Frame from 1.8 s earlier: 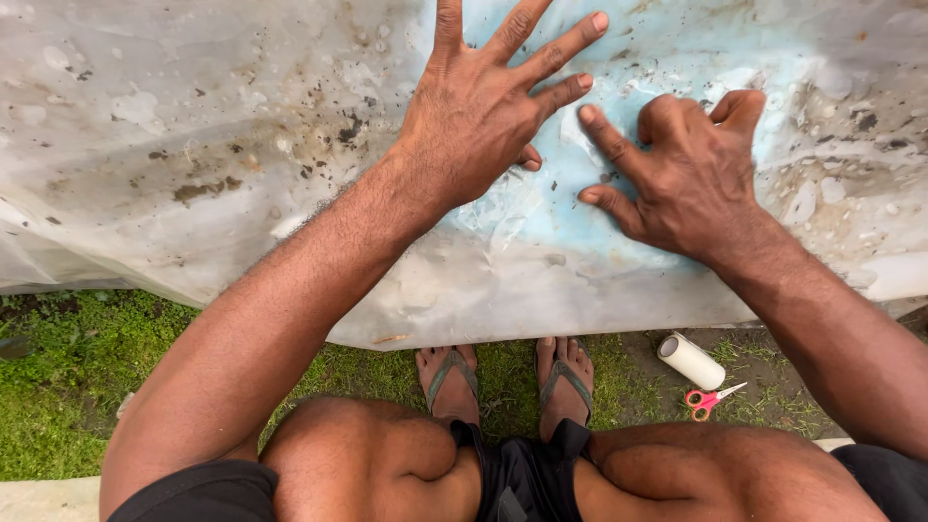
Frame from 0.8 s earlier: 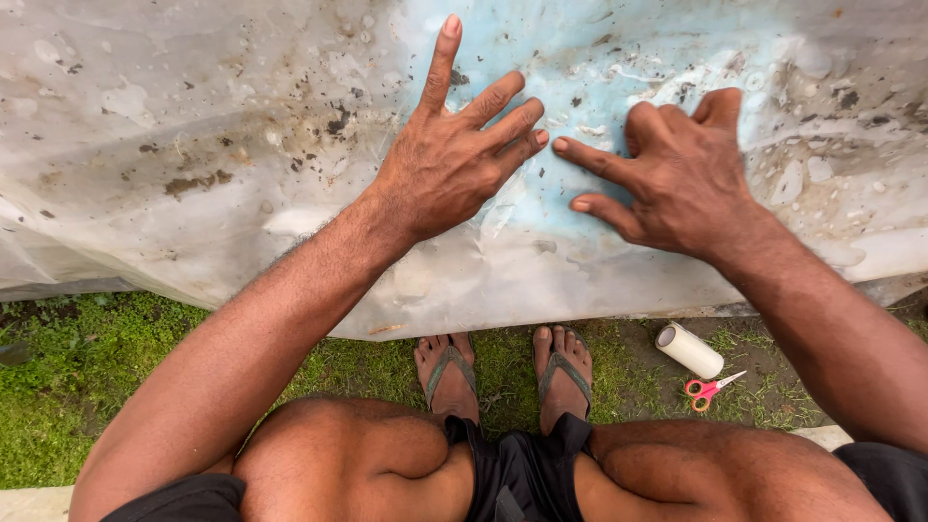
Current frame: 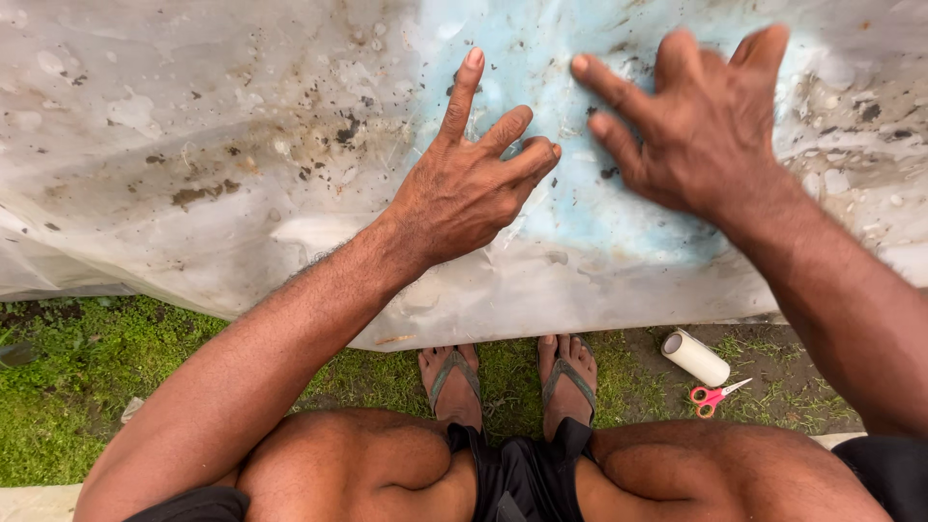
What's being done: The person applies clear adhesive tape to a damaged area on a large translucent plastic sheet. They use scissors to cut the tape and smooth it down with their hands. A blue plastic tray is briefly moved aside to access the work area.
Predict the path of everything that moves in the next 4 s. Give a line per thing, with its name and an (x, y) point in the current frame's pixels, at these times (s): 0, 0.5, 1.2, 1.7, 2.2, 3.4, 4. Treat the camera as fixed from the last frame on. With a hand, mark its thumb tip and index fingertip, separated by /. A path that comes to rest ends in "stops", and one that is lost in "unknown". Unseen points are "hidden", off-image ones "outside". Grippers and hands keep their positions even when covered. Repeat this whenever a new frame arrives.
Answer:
left hand: (533, 168)/(541, 152) (531, 175)/(522, 162) (552, 98)/(574, 21) (556, 100)/(580, 25) (601, 147)/(623, 26) (592, 138)/(615, 20) (563, 126)/(609, 45)
right hand: (591, 137)/(589, 83) (619, 89)/(600, 47) (660, 71)/(644, 28) (779, 105)/(766, 64) (781, 109)/(772, 76) (658, 145)/(668, 95) (603, 182)/(606, 136)

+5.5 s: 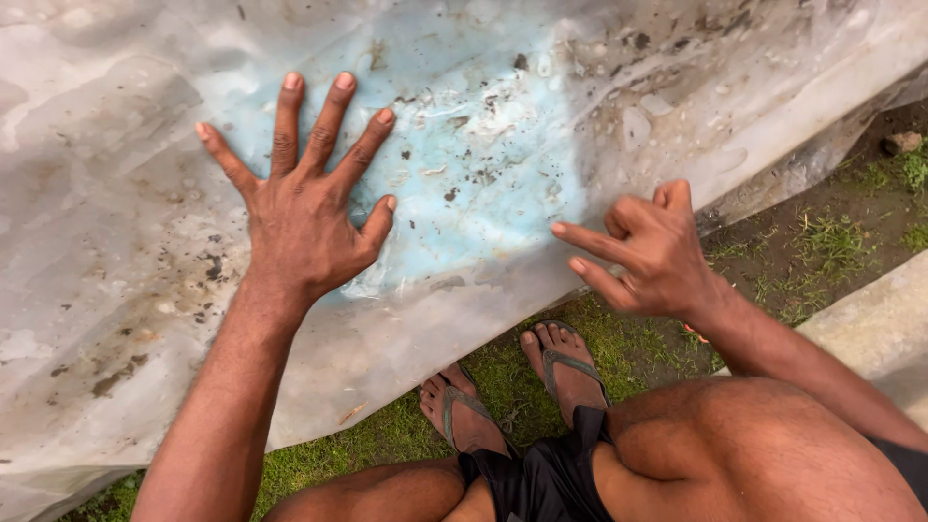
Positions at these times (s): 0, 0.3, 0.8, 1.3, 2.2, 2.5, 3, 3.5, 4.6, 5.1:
large translucent plastic sheet: (218, 218) (218, 218) (218, 218) (260, 227) (404, 155) (416, 135) (463, 106) (475, 96) (433, 105) (428, 109)
blue plastic tray: (413, 152) (413, 152) (413, 152) (413, 152) (469, 176) (480, 173) (597, 257) (627, 242) (578, 262) (590, 255)
left hand: (393, 197)/(392, 120) (431, 210)/(436, 143) (511, 330)/(527, 259) (472, 395)/(470, 292) (473, 398)/(511, 344) (577, 338)/(571, 282) (782, 134)/(817, 40) (754, 129)/(767, 16) (652, 168)/(657, 78) (633, 266)/(641, 206)
right hand: (576, 262)/(566, 226) (591, 301)/(603, 299) (555, 337)/(570, 332) (556, 274)/(554, 279) (741, 112)/(721, 104) (777, 106)/(754, 92) (812, 100)/(779, 76) (784, 130)/(743, 102) (629, 244)/(667, 206) (658, 239)/(659, 225)

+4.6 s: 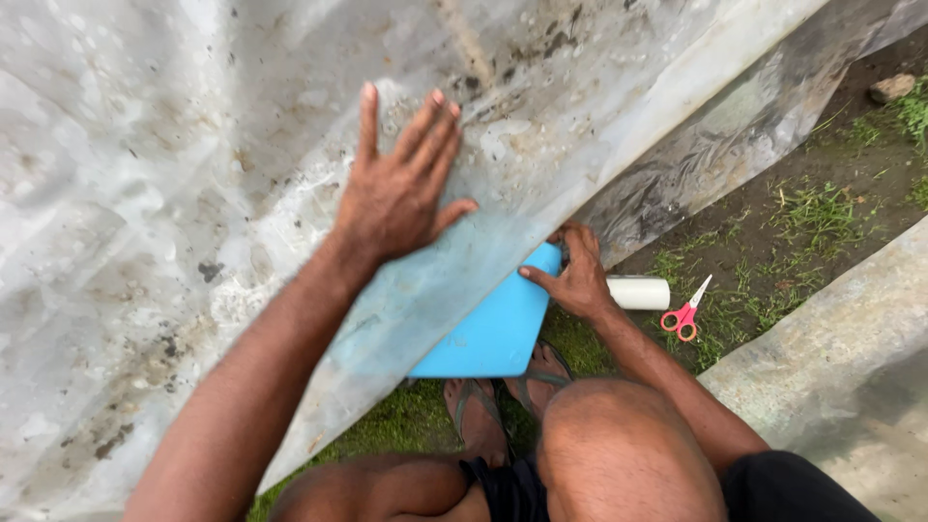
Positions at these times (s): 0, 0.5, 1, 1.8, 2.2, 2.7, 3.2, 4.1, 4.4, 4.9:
large translucent plastic sheet: (304, 181) (282, 194) (305, 185) (323, 160) (332, 151) (322, 108) (316, 114) (344, 163) (330, 169) (262, 155)
blue plastic tray: (450, 297) (440, 297) (496, 162) (593, 122) (601, 119) (678, 51) (711, 31) (844, 255) (915, 139) (915, 139)
pink-handled scissors: (686, 313) (686, 313) (686, 313) (686, 313) (686, 313) (686, 313) (686, 313) (686, 313) (686, 313) (657, 356)
roll of clear adhesive tape: (638, 293) (638, 293) (638, 293) (638, 293) (638, 293) (638, 293) (638, 293) (638, 293) (638, 293) (602, 323)
left hand: (476, 209)/(461, 129) (492, 296)/(484, 242) (479, 311)/(463, 313) (519, 148)/(516, 78) (535, 170)/(523, 106) (520, 191)/(524, 114) (517, 292)/(532, 191) (479, 259)/(478, 228) (461, 255)/(467, 248) (443, 255)/(451, 246)
right hand: (515, 268)/(549, 226) (533, 262)/(544, 244) (615, 184)/(588, 160) (699, 189)/(661, 158) (713, 190)/(650, 165) (764, 122)/(694, 88) (752, 103)/(722, 70) outside/(900, 224) (681, 308)/(696, 329) (646, 318)/(653, 316)

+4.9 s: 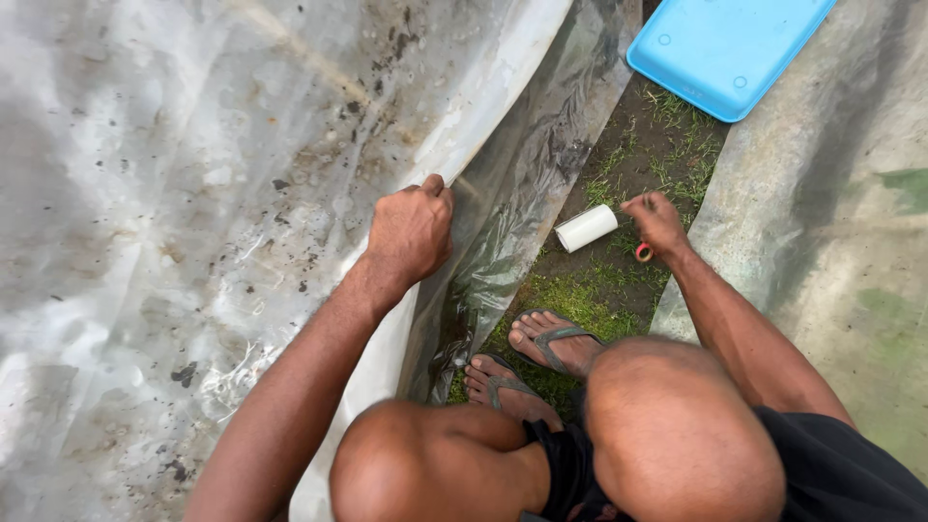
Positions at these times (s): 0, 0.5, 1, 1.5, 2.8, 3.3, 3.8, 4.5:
large translucent plastic sheet: (232, 196) (204, 190) (308, 52) outside outside outside (318, 11) (339, 33)
pink-handled scissors: (644, 249) (661, 235) (847, 117) outside outside outside outside hidden
roll of clear adhesive tape: (586, 228) (626, 189) (800, 92) outside stops
left hand: (428, 219)/(431, 209) (410, 228)/(418, 217) (437, 178)/(443, 149) (488, 157)/(472, 158) (482, 191)/(478, 188) (477, 199)/(471, 196) (483, 191)/(476, 197) (459, 130)/(453, 159)
right hand: (617, 204)/(621, 200) (636, 181)/(642, 177) (829, 64)/(851, 70) outside outside outside outside unknown

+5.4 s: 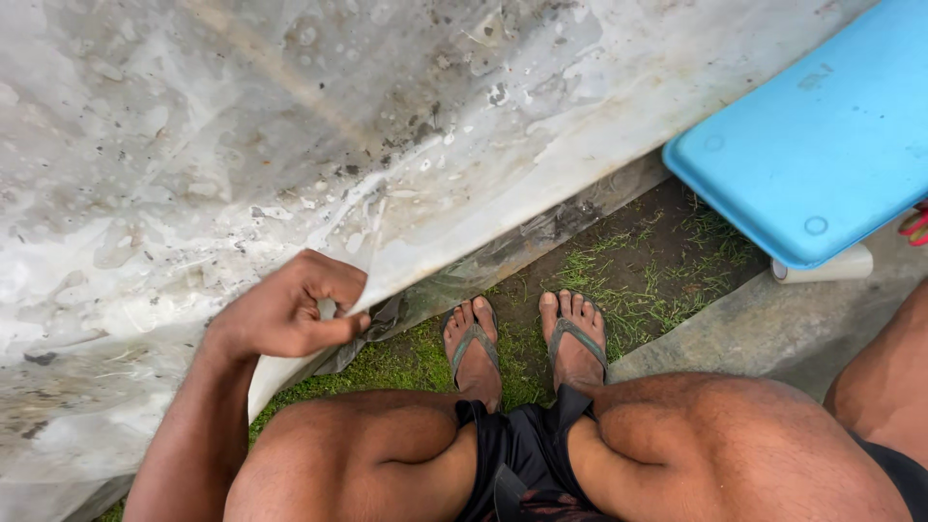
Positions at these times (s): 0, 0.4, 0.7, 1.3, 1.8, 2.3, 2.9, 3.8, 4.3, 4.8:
large translucent plastic sheet: (312, 160) (310, 163) (308, 167) (311, 167) (314, 165) (318, 170) (297, 191) (319, 172) (312, 156) (278, 162)
blue plastic tray: (826, 138) (611, 98) (537, 80) (524, 75) (505, 91) (514, 86) (462, 82) stops
pink-handled scissors: (916, 225) (669, 172) (600, 162) (611, 190) (619, 210) (612, 185) (607, 181) (590, 190) (585, 186) (583, 187)
left hand: (364, 322)/(325, 325) (406, 321)/(401, 320) (410, 279)/(406, 286) (428, 291)/(401, 282) (412, 270)/(405, 272) (424, 275)/(415, 281) (433, 274)/(424, 278) (482, 246)/(465, 248) (481, 250)/(470, 251) (484, 244)/(468, 240)
right hand: (901, 137)/(896, 134) (671, 105)/(670, 69) (602, 86)/(588, 47) (622, 71)/(604, 44) (564, 162)/(575, 132) (569, 150)/(583, 110) (610, 101)/(620, 112) (595, 121)/(592, 140) (587, 120)/(585, 130) (582, 112)/(579, 112)

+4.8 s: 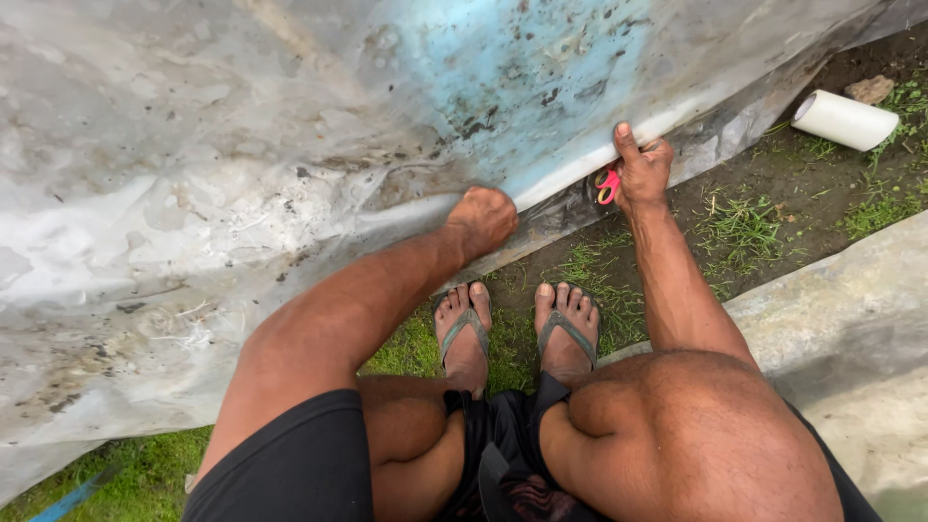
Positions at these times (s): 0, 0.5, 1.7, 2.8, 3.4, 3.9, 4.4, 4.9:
large translucent plastic sheet: (326, 145) (313, 171) (313, 172) (334, 131) stops
pink-handled scissors: (609, 186) (607, 196) (614, 239) (771, 319) (773, 273) (775, 234) (602, 298) (606, 290)
roll of clear adhesive tape: (847, 120) (847, 120) (847, 120) (847, 120) (818, 122) (799, 164) (651, 232) (585, 204)
left hand: (502, 226)/(486, 221) (462, 199)/(485, 151) (487, 167)/(522, 131) (418, 323)/(421, 332) (365, 332)/(385, 357) (458, 285)/(467, 249) (589, 271)/(596, 168) (558, 243)/(552, 184)
right hand: (619, 115)/(614, 111) (620, 116)/(611, 137) (623, 165)/(619, 193) (844, 292)/(811, 320) (790, 122)/outside (781, 203)/(907, 150) (708, 261)/(640, 218) (646, 239)/(624, 203)

